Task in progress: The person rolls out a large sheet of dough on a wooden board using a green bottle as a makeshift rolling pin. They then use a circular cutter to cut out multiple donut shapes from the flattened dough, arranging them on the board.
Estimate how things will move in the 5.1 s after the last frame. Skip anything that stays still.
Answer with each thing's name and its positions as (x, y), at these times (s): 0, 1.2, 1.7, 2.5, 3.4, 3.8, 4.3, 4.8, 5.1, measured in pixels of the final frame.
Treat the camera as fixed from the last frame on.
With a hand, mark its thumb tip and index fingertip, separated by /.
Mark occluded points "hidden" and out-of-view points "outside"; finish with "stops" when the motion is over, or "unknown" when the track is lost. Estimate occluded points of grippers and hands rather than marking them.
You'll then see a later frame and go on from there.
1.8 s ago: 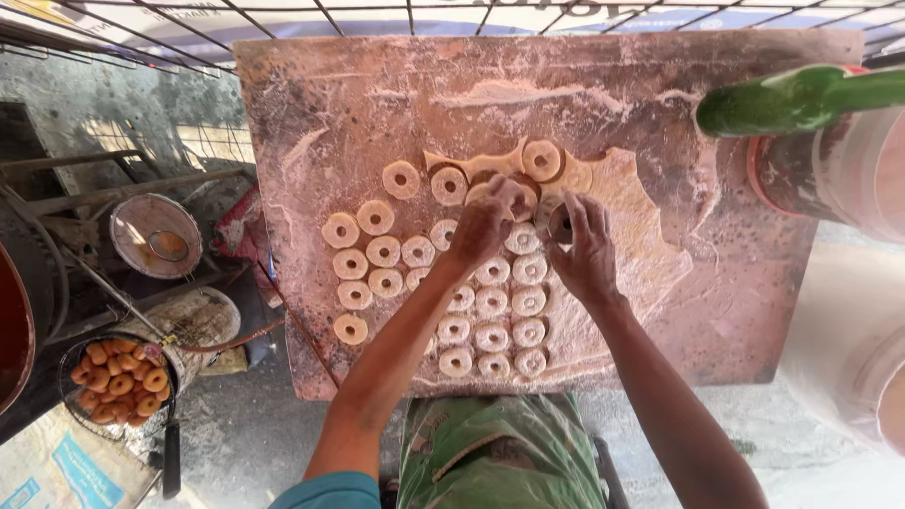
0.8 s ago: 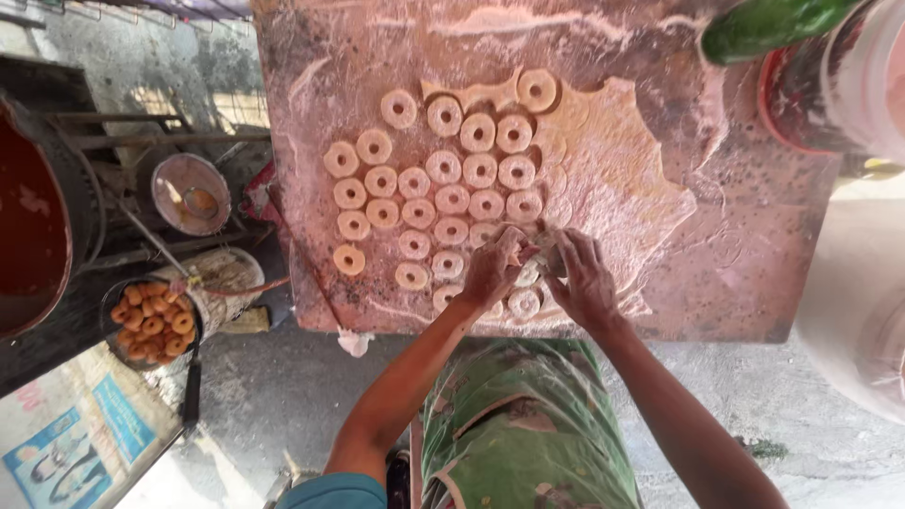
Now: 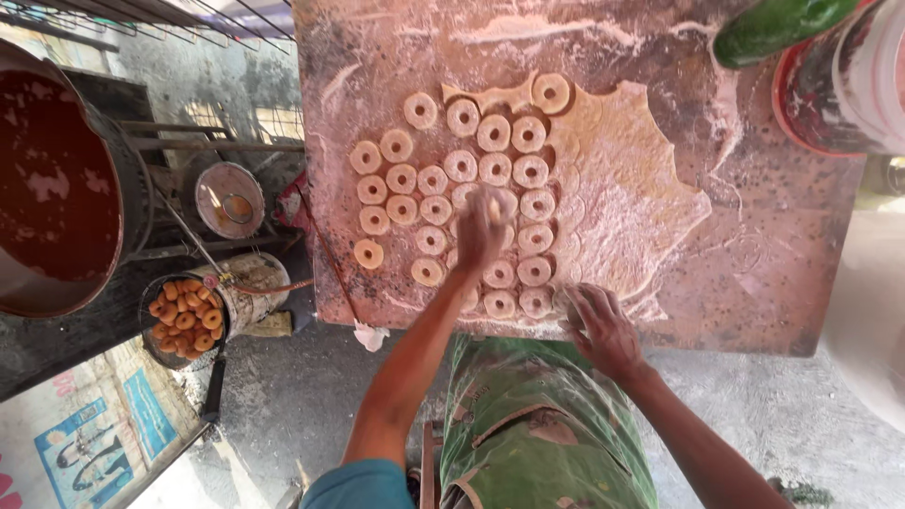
round metal donut cutter: (568, 307) outside outside outside (813, 279) (715, 296) (560, 285) (550, 284) (547, 256)
handful of dough scraps: (493, 209) outside hidden hidden hidden hidden hidden hidden hidden
left hand: (502, 201)/(500, 196) outside outside (454, 315)/(450, 298) (677, 224)/(641, 169) (654, 156)/(628, 108) (557, 298)/(558, 290) (531, 273)/(531, 268) (564, 258)/(566, 244)
right hand: (567, 326)/(570, 287) (845, 416)/outside (883, 456)/outside (561, 273)/(571, 214) (791, 286)/(828, 246) (708, 312)/(734, 276) (567, 307)/(581, 264) (574, 295)/(578, 268) (565, 240)/(577, 213)

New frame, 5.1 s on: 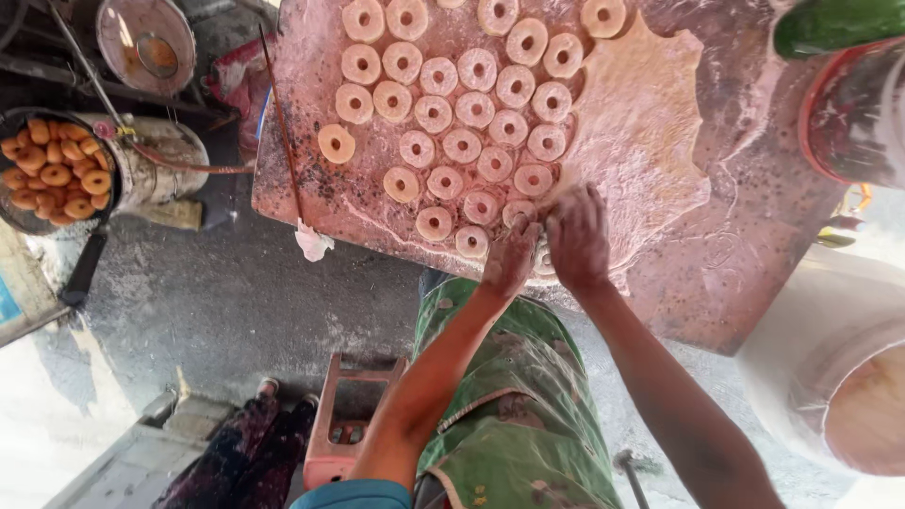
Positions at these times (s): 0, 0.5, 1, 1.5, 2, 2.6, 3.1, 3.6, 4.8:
round metal donut cutter: (559, 223) (593, 190) (590, 165) (597, 96) (621, 16) (650, 5) (697, 7) (697, 74) (761, 36)
left hand: (534, 235)/(540, 220) (539, 199)/(542, 200) (532, 170)/(532, 168) (554, 152)/(548, 146) (563, 124)/(566, 111) (588, 88)/(585, 77) (586, 81)/(586, 80) (596, 132)/(603, 118) (600, 103)/(605, 97)
right hand: (543, 216)/(563, 190) (560, 213)/(585, 178) (567, 207)/(583, 166) (565, 158)/(580, 127) (578, 90)/(603, 65) (616, 75)/(645, 53) (624, 103)/(670, 53) (607, 153)/(650, 108) (616, 128)/(659, 86)

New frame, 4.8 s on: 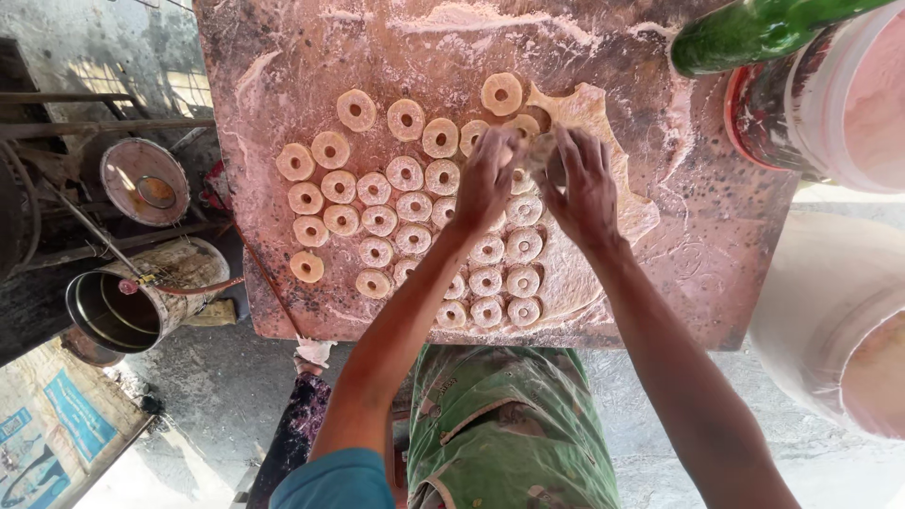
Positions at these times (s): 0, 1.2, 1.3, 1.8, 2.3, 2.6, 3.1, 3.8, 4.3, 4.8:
round metal donut cutter: (554, 158) (593, 305) (631, 324) (686, 314) (743, 334) (699, 318) (610, 288) (522, 295) (525, 273) (523, 261)
raw dough ring: (523, 311) (524, 306) (527, 313) (506, 299) (506, 299) (506, 299) (506, 299) hidden hidden hidden
left hand: (515, 156)/(517, 151) (518, 325)/(528, 316) (525, 333)/(535, 325) outside (786, 357)/(763, 299) (639, 284)/(595, 227) (583, 140)/(554, 82) (510, 316)/(504, 309) (507, 284)/(508, 277) (480, 252)/(478, 246)
right hand: (534, 179)/(557, 135) (580, 320)/(604, 286) (616, 327)/(645, 297) (687, 330)/(716, 305) (709, 345)/(752, 312) (674, 323)/(721, 292) (602, 305)/(628, 264) (501, 314)/(498, 288) (513, 281)/(524, 246) (515, 274)/(516, 237)

